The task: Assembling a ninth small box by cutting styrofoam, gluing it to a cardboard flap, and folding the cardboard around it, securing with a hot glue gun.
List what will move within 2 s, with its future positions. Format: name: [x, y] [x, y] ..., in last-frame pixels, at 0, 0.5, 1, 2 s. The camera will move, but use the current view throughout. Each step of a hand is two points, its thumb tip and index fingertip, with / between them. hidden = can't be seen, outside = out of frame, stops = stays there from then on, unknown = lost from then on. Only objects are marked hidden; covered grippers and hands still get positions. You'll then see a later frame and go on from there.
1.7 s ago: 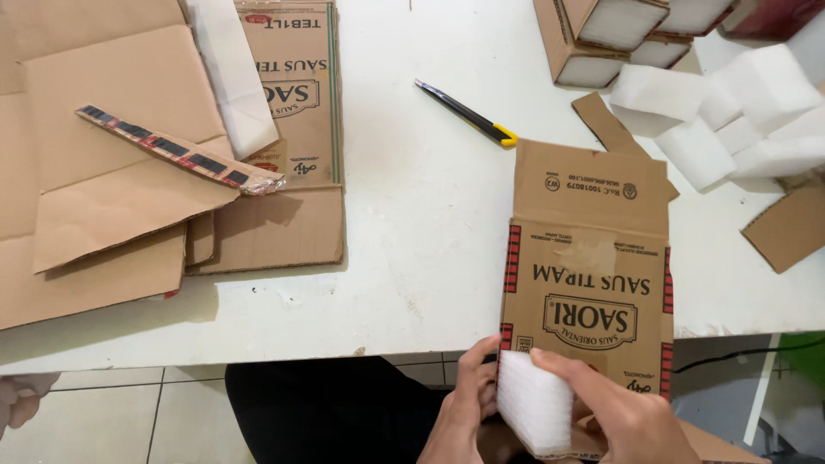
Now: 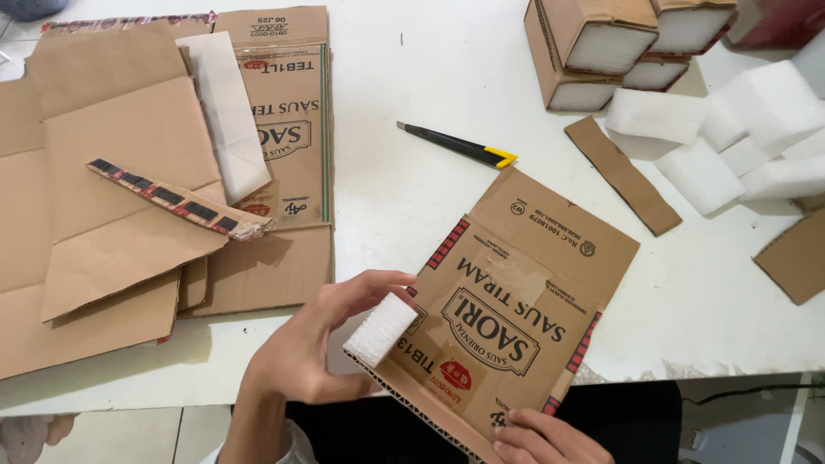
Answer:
Saori printed cardboard sheet: [500, 316] [492, 300] stops
white styrofoam block: [380, 331] [367, 316] stops
black and yellow utility knife: [459, 146] [459, 146] [459, 146] [468, 209]
left hand: [376, 388]/[419, 292] [391, 336]/[410, 319] [384, 318]/[408, 317] [371, 330]/[402, 311]

